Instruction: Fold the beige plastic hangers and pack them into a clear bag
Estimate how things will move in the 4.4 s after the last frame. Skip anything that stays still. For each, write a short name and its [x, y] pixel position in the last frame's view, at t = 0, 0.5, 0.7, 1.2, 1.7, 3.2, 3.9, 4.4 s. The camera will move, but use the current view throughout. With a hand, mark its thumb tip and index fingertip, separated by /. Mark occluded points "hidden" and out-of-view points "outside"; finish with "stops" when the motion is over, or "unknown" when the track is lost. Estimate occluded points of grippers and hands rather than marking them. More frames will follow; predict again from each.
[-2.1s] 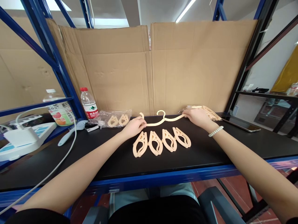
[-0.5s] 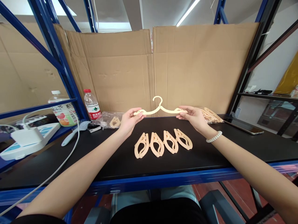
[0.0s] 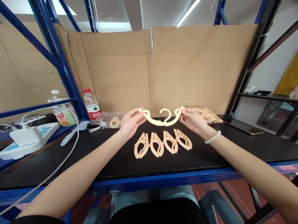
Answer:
beige folding hanger: [163, 123] [163, 132] [164, 130] [166, 130] [168, 137] [193, 134] [173, 118] [174, 117]
beige folding hanger: [183, 139] [183, 139] [183, 139] [183, 139] [183, 139] [181, 135] [164, 118] [165, 116]
beige folding hanger: [170, 142] [170, 142] [170, 142] [170, 142] [170, 142] [170, 142] [158, 123] [158, 120]
beige folding hanger: [156, 145] [156, 145] [156, 145] [156, 145] [156, 145] [157, 142] [149, 124] [149, 123]
beige folding hanger: [141, 146] [141, 146] [141, 146] [141, 146] [141, 146] [143, 140] [139, 122] [140, 120]
left hand: [146, 112]/[144, 110] [159, 120]/[157, 114] [160, 121]/[159, 114] [160, 122]/[160, 115] [164, 125]/[163, 119] [162, 171]/[165, 149] [153, 138]/[156, 126] [151, 133]/[154, 123]
right hand: [180, 110]/[179, 111] [165, 126]/[164, 126] [165, 125]/[165, 126] [165, 126]/[163, 124] [164, 127]/[162, 132] [181, 156]/[172, 138] [164, 130]/[160, 124] [162, 127]/[159, 120]

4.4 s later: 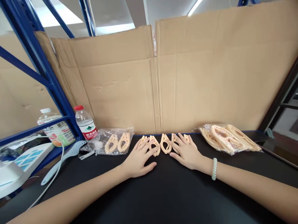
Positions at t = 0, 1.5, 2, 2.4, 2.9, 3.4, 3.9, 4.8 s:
beige folding hanger: [188, 141] [193, 149] [198, 157] [198, 157] [198, 157] [198, 157] [198, 157] [210, 179]
beige folding hanger: [176, 143] [183, 159] stops
beige folding hanger: [166, 144] [169, 153] stops
beige folding hanger: [155, 146] [156, 158] stops
beige folding hanger: [143, 144] [143, 153] stops
clear plastic bag: hidden outside [161, 198] [160, 209] [160, 202] [160, 217] [171, 212] [178, 222]
left hand: [157, 165]/[162, 148] outside outside/[165, 183] outside/[166, 202] [162, 208]/[158, 174] outside outside outside
right hand: [172, 153]/[167, 141] [192, 137]/[189, 140] [166, 211]/[152, 186] [176, 159]/[170, 160] [159, 193]/[156, 166] [182, 222]/[180, 220] [190, 142]/[182, 136] [224, 189]/[210, 170]

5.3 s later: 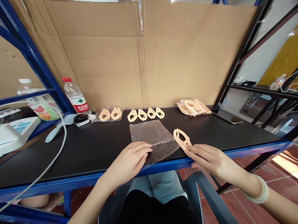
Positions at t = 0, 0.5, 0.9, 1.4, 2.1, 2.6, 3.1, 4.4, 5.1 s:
beige folding hanger: [183, 141] [167, 142] [154, 144] [158, 131] stops
beige folding hanger: [160, 113] [160, 113] [160, 113] [160, 113] [160, 113] [160, 113] [167, 117] [187, 142] [194, 138]
left hand: [146, 154]/[154, 151] [146, 155]/[155, 147] [147, 156]/[157, 141] stops

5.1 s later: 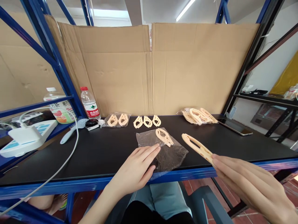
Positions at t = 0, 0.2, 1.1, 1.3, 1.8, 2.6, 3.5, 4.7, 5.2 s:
beige folding hanger: [198, 148] [174, 168] [150, 139] stops
beige folding hanger: [156, 121] [156, 121] [156, 121] [156, 121] [156, 121] [170, 125] [177, 131] [204, 160] [164, 141]
right hand: [229, 180]/[213, 166] [204, 208]/[184, 192] [158, 156]/[156, 158] [158, 155]/[156, 156] [174, 122]/[169, 125] [174, 124]/[173, 125] [191, 142]/[180, 140] [249, 215]/[220, 191] [171, 153]/[169, 157]

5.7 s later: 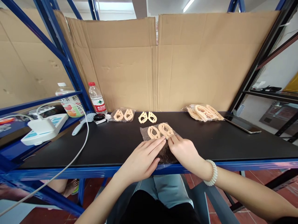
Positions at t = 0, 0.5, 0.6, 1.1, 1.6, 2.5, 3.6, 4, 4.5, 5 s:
beige folding hanger: [152, 117] [152, 117] [152, 117] [152, 117] [153, 118] [174, 122] [205, 141] [167, 149] [155, 135] [155, 135]
right hand: [176, 142]/[172, 145] [173, 144]/[169, 140] [171, 143]/[168, 137] [188, 145]/[172, 137] [159, 115]/[148, 114] [183, 128]/[176, 127] [241, 169]/[231, 156] [187, 176]/[170, 166] [160, 147]/[156, 145] [164, 153]/[162, 151]

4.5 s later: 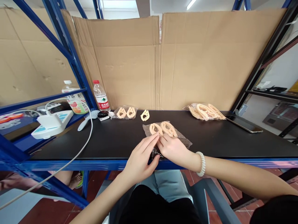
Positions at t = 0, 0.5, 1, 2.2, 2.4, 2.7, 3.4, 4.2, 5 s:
beige folding hanger: [145, 116] [145, 116] [145, 116] [159, 116] [169, 116] [172, 116] [182, 123] [198, 143] [177, 140]
left hand: [157, 154]/[162, 136] [156, 155]/[161, 137] [159, 158]/[163, 147] [160, 159]/[164, 148] [159, 159]/[164, 148] [159, 159]/[164, 148] [159, 159]/[165, 148] [158, 157]/[165, 146] [159, 159]/[163, 139]
right hand: [162, 143]/[158, 141] [166, 148]/[163, 146] unknown

